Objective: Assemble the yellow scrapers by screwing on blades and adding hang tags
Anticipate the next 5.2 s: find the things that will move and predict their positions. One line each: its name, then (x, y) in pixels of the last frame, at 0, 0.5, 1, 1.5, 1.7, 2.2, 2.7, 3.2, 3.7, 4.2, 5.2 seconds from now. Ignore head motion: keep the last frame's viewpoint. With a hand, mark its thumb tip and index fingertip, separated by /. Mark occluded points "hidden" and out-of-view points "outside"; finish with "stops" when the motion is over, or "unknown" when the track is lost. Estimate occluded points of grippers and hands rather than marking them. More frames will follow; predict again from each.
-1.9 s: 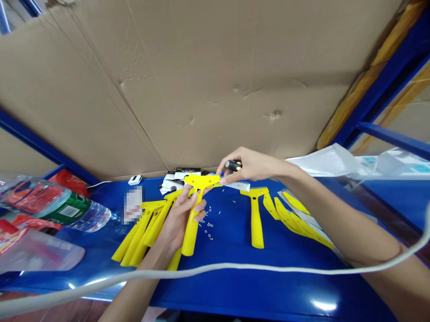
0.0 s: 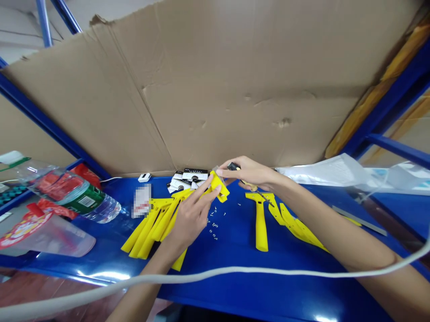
yellow plastic scraper: (212, 191) (214, 194) (211, 195) (204, 198) (203, 197) (202, 197) (202, 197) (187, 200) (191, 203) stops
black and yellow screwdriver: (234, 167) (232, 171) (223, 179) (220, 183) (219, 182) (219, 182) (220, 180) (222, 176) (227, 174) stops
steel scraper blade: (219, 173) (219, 176) (217, 180) (211, 185) (209, 184) (209, 186) (210, 186) (196, 177) (201, 179) (199, 178) (202, 181)
left hand: (210, 200)/(222, 190) (203, 206)/(227, 197) (198, 206)/(220, 201) (199, 209)/(214, 205) (199, 207)/(213, 203) (198, 207)/(212, 205) (191, 206)/(207, 199) (195, 196)/(189, 191) (196, 197)/(194, 189) (197, 197)/(194, 188) (199, 200)/(196, 189)
right hand: (213, 175)/(216, 176) (214, 189)/(218, 184) (207, 191)/(213, 187) (202, 192)/(208, 189) (201, 190)/(211, 189) (202, 190)/(211, 191) (202, 184)/(209, 191) (206, 178)/(203, 179) (208, 180)/(207, 181) (203, 176)/(208, 178) (207, 181)/(209, 182)

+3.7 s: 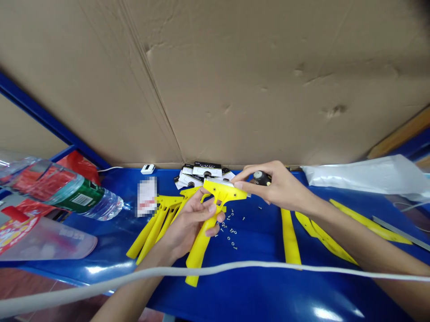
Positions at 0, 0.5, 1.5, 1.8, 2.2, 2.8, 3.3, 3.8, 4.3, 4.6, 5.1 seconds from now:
yellow plastic scraper: (213, 213) (213, 213) (216, 216) (207, 207) (200, 201) (201, 202) (202, 202) (210, 209) (214, 217) stops
black and yellow screwdriver: (262, 178) (260, 176) (261, 178) (260, 171) (242, 204) (238, 208) (248, 210) (251, 192) stops
steel scraper blade: (225, 182) (223, 182) (226, 185) (213, 175) (203, 170) (206, 172) (206, 172) (216, 180) (223, 186) stops
left hand: (221, 207)/(214, 194) (221, 208)/(214, 192) (224, 211)/(218, 194) (211, 201)/(200, 190) (203, 197)/(194, 185) (206, 197)/(196, 186) (206, 198)/(197, 186) (218, 204)/(206, 192) (226, 212)/(217, 200) stops
right hand: (235, 184)/(232, 184) (229, 180)/(233, 181) (234, 186)/(235, 187) (238, 177)/(239, 169) (238, 215)/(232, 213) (233, 217)/(231, 214) (248, 223)/(246, 223) (235, 196)/(238, 194) (235, 200)/(240, 199) stops

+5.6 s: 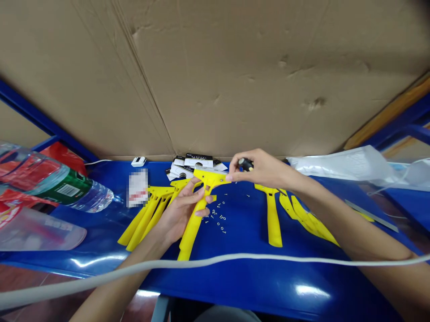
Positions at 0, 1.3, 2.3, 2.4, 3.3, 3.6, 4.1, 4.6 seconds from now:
yellow plastic scraper: (202, 199) (209, 213) (204, 199) stops
black and yellow screwdriver: (246, 165) (233, 184) (259, 144) (253, 149) (241, 155) (241, 157) stops
left hand: (209, 192)/(202, 183) (222, 202)/(215, 191) (209, 191)/(204, 182) (210, 191)/(204, 180) (210, 193)/(202, 184) (208, 192)/(201, 184) stops
right hand: (222, 182)/(232, 179) (219, 187)/(218, 189) (250, 145)/(252, 125) (246, 149)/(255, 133) (236, 169)/(230, 141) (232, 174)/(230, 142) (230, 176)/(230, 155) (234, 172)/(231, 158)

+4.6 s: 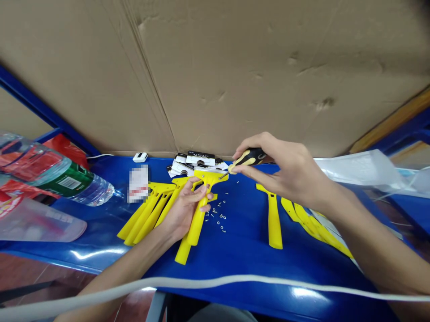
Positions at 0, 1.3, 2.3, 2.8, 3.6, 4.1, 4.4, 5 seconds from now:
black and yellow screwdriver: (245, 159) (242, 162) (241, 162) (245, 166) (246, 164) (255, 156) (244, 163) (235, 169)
right hand: (237, 171)/(234, 157) (235, 174)/(232, 160) (232, 178)/(235, 155) (232, 176)/(236, 165) (234, 177)/(234, 158) (241, 169)/(255, 153) (232, 175)/(243, 161) (229, 185)/(227, 168)

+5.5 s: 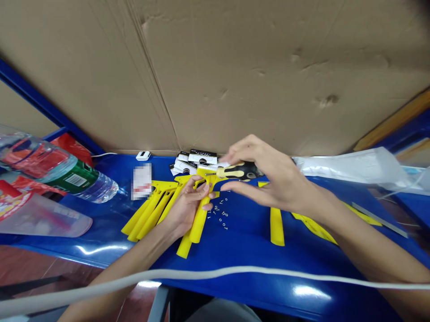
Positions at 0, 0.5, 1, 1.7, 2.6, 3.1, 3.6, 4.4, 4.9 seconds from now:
black and yellow screwdriver: (235, 172) (239, 165) (235, 170) (240, 171) (240, 170) (239, 170) (235, 170) (237, 168) (239, 159)
right hand: (229, 187)/(225, 169) (228, 181)/(229, 162) (225, 188)/(222, 169) (232, 180)/(230, 169) (230, 179)/(232, 168) (229, 181)/(229, 169) (225, 180)/(229, 165) (233, 180)/(224, 162) (225, 176)/(236, 151)

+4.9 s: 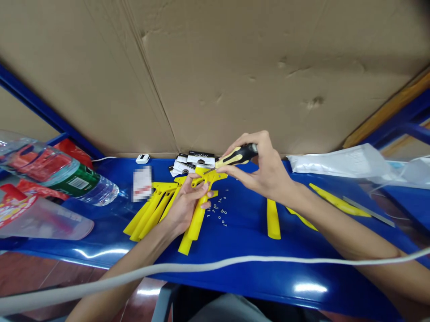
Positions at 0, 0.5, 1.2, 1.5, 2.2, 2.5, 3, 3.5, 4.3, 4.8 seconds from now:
yellow plastic scraper: (203, 193) (201, 193) (201, 191) (200, 190) (195, 182) (195, 183) (196, 185) (189, 180) (127, 164) (134, 142)
black and yellow screwdriver: (234, 157) (232, 163) (232, 166) (233, 167) (262, 144) (250, 153) (240, 162) (235, 159) (211, 151) (224, 158)
steel scraper blade: (209, 167) (207, 166) (206, 165) (205, 164) (196, 157) (197, 157) (198, 158) (189, 153) (107, 129) (106, 100)
small silver screw: hidden hidden hidden hidden (205, 162) (207, 162) (208, 164) (199, 160) (127, 136) (127, 108)
black and white hang tag: hidden hidden hidden hidden hidden hidden hidden hidden (204, 164) (208, 150)
left hand: (213, 185)/(201, 179) (210, 183)/(199, 178) (209, 184)/(197, 177) (208, 184)/(196, 176) (199, 178)/(187, 171) (200, 178)/(188, 171) (202, 180)/(188, 174) (194, 175)/(181, 170) (126, 158)/(114, 150) (132, 130)/(120, 122)
right hand: (221, 172)/(230, 149) (233, 171)/(229, 162) (234, 175)/(225, 171) (229, 174)/(228, 168) (255, 151)/(256, 144) (244, 156)/(243, 154) (242, 169)/(232, 167) (235, 166)/(229, 158) (205, 164)/(211, 159) (213, 160)/(221, 161)

